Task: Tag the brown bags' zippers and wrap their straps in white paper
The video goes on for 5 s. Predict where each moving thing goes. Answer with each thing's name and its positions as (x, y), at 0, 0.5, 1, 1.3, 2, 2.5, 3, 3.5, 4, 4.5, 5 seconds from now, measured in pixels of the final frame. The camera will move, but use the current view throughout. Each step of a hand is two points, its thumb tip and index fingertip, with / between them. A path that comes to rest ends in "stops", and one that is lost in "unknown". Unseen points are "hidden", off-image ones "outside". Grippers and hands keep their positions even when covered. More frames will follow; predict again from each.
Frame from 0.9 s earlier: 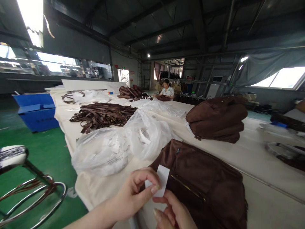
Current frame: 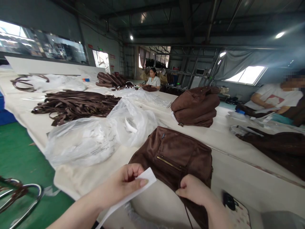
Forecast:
brown suede shoulder bag: (176, 159) (181, 159) (183, 157) (185, 159) (189, 161) (188, 161) (184, 158) (183, 158) (178, 156) (173, 153) (171, 152)
white paper zipper sleeve: (131, 194) (130, 201) (138, 200) (143, 199) (139, 199) (144, 198) (153, 188) (160, 195) (156, 199) (155, 209) (162, 205)
left hand: (147, 181)/(142, 184) (151, 191)/(142, 197) (155, 197)/(146, 198) (163, 192)/(154, 195) (170, 186)/(158, 191) (175, 178)/(163, 185) (179, 171)/(171, 177) (181, 169)/(175, 176) (178, 169)/(177, 171) (177, 178)/(178, 178) (182, 170)/(179, 178)
right hand: (180, 192)/(185, 195) (175, 182)/(170, 183) (173, 177)/(170, 183) (168, 181)/(166, 187) (175, 179)/(181, 191) (178, 178)/(173, 173) (187, 177)/(181, 169) (185, 173)/(182, 176) (181, 171)/(178, 176) (180, 172)/(180, 177) (180, 168)/(178, 174)

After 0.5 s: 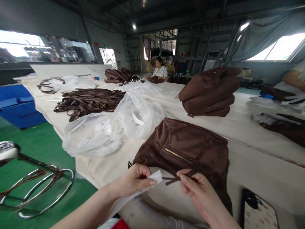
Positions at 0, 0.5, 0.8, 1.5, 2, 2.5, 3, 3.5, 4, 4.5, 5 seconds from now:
brown suede shoulder bag: (187, 153) (190, 150) (192, 152) (198, 155) (197, 154) (193, 150) (192, 150) (186, 148) (180, 145) (177, 144) (174, 145)
white paper zipper sleeve: (136, 192) (145, 191) (149, 191) (145, 191) (150, 190) (161, 179) (168, 186) (165, 190) (164, 199) (171, 196) (164, 191)
left hand: (157, 183)/(149, 188) (162, 189)/(153, 189) (170, 185)/(161, 187) (178, 179)/(164, 183) (183, 171)/(171, 177) (188, 163)/(179, 169) (190, 161)/(184, 168) (187, 161)/(186, 163) (187, 171)/(188, 170) (191, 162)/(189, 171) (187, 165)/(188, 171)
right hand: (182, 176)/(178, 176) (181, 171)/(177, 176) (175, 174)/(173, 180) (184, 171)/(190, 185) (187, 171)/(182, 165) (198, 169)/(191, 161) (195, 165)/(192, 168) (191, 163)/(188, 168) (190, 165)/(189, 169) (189, 160)/(187, 167) (254, 189)/(254, 188)

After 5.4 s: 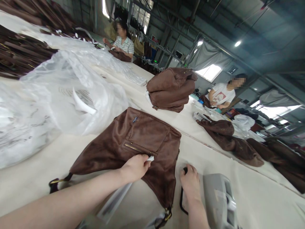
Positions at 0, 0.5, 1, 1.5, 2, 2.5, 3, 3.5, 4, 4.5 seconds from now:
right hand: (185, 171)/(187, 165) (185, 172)/(187, 165) (185, 172)/(186, 165) (205, 181)/(206, 175) outside outside (213, 198)/(210, 195) (149, 159)/(150, 166) (145, 162)/(144, 167) (151, 163)/(149, 168)

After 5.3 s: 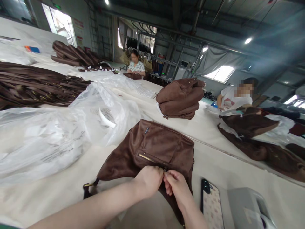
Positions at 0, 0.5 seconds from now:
left hand: (160, 178)/(160, 180) (163, 170)/(160, 176)

